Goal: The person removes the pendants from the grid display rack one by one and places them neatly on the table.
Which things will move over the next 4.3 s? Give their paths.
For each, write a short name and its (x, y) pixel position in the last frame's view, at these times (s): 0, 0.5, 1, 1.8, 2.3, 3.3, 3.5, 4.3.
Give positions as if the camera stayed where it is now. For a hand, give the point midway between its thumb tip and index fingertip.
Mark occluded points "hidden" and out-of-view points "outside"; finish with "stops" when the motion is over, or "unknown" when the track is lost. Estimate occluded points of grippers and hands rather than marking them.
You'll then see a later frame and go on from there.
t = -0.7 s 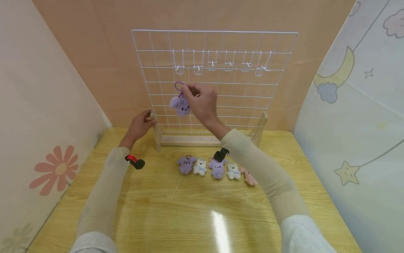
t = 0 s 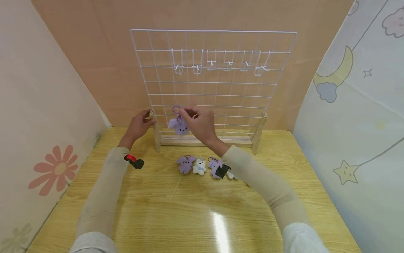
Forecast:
purple plush bunny keychain: (181, 126) (180, 142) (179, 154) (170, 166) (167, 172) (169, 168) stops
right hand: (181, 110) (181, 129) (180, 141) (171, 156) (168, 163) (168, 157) (169, 154) (171, 154)

